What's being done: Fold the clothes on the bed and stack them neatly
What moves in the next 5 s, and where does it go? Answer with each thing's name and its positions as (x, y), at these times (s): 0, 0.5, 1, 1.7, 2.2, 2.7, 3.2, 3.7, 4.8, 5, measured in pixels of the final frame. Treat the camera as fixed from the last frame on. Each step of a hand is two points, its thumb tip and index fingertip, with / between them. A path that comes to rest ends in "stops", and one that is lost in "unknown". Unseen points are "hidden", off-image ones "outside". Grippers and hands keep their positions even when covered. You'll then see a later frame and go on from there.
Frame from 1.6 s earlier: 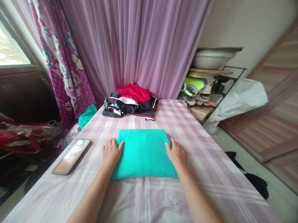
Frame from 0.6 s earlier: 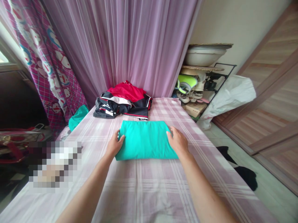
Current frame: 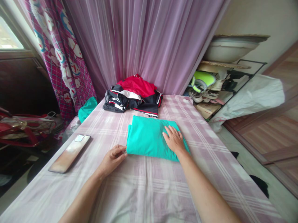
left hand: (127, 154)/(129, 151) (129, 153)/(133, 147) (130, 155)/(128, 158) (131, 143)/(129, 147) (135, 137)/(133, 132) (152, 131)/(148, 123) (151, 131)/(149, 124) (145, 129)/(141, 122) (133, 139)/(125, 134) (133, 138)/(129, 137)
right hand: (164, 133)/(165, 127) (164, 133)/(165, 127) (164, 134)/(165, 127) (164, 133)/(164, 128) (162, 134)/(163, 128) (172, 141)/(172, 133) (153, 125)/(153, 121) (165, 128)/(166, 124) (180, 143)/(185, 140) (177, 143)/(179, 144)

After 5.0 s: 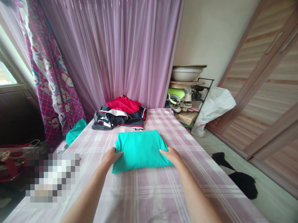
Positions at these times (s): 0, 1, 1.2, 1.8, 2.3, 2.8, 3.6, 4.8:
folded teal garment: (140, 149) (161, 116) stops
red, white and navy track jacket with badge: (122, 108) (122, 108) (122, 108) (122, 108) (122, 108) (122, 108) (122, 108) (127, 119)
right hand: (160, 150)/(163, 151) (171, 118)/(174, 115) (166, 125)/(167, 121) (158, 122)/(153, 120) (161, 122)/(155, 119) (162, 123)/(156, 120) (153, 128)/(154, 126) (145, 140)/(144, 132)

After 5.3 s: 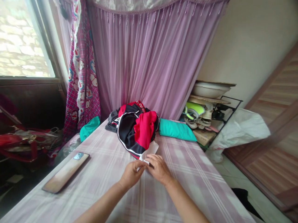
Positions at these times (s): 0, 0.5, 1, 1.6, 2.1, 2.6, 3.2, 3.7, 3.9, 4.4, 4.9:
red, white and navy track jacket with badge: (141, 131) (153, 138) (156, 144) (160, 148) (162, 147) (166, 145) (157, 132) (136, 145) (139, 145) (137, 140) (135, 144)
left hand: (144, 166)/(148, 167) (127, 153)/(130, 143) (130, 145)/(131, 145) (140, 144)/(147, 136) (144, 142)/(148, 138) (145, 133)/(146, 133) (120, 87)/(118, 84) (129, 119)/(131, 115) (137, 143)/(137, 138) (129, 146)/(129, 146) (122, 145)/(123, 144)
right hand: (146, 166)/(144, 159) (181, 150)/(175, 152) (192, 153)/(192, 150) (184, 173)/(179, 171) (191, 171)/(189, 174) (201, 161)/(197, 160) (210, 124)/(204, 125) (184, 126)/(184, 128) (179, 154)/(183, 161) (186, 132)/(185, 132) (185, 166)/(180, 158)

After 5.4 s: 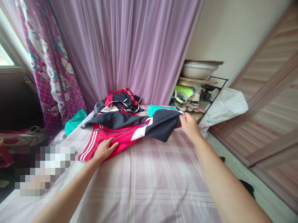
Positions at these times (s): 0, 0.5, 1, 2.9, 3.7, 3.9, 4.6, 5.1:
red, white and navy track jacket with badge: (125, 132) (130, 138) (130, 137) (127, 149) (130, 141) (127, 143) (132, 141) (129, 141)
left hand: (117, 142)/(115, 139) (120, 144)/(119, 143) (119, 143)/(119, 144) (112, 134)/(113, 127) unknown

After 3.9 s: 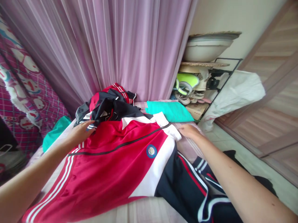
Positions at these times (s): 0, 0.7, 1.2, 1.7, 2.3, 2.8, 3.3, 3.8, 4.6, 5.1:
red, white and navy track jacket with badge: (123, 156) (128, 158) (125, 158) (126, 160) (125, 148) (126, 147) (123, 147) (124, 143) (125, 143) (127, 146)
left hand: (95, 128)/(94, 120) (83, 130)/(80, 132) (87, 112)/(82, 112) (95, 135)/(89, 121) (93, 115)/(91, 109) (95, 169)/(98, 158) (101, 186)/(103, 168) (99, 200)/(102, 176) (102, 198)/(105, 177) (100, 209)/(101, 181)
right hand: (176, 129)/(177, 129) (196, 140)/(199, 145) (191, 136)/(193, 137) (145, 121)/(147, 119) (155, 112)/(157, 104) (200, 165)/(199, 158) (209, 123)/(194, 112) (188, 169)/(192, 169) (203, 171)/(200, 171) (213, 177)/(208, 173)

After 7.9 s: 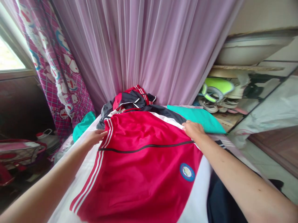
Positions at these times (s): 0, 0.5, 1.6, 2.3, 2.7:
red, white and navy track jacket with badge: (147, 158) (147, 149) (150, 156) (151, 174) (150, 165)
left hand: (111, 131)/(108, 134) (111, 111)/(109, 112) (101, 184)/(93, 183) (89, 193)/(92, 177) (135, 198)/(135, 177)
right hand: (183, 128)/(183, 127) (193, 112)/(194, 113) (223, 204)/(200, 192) outside/(200, 217) (186, 183)/(183, 167)

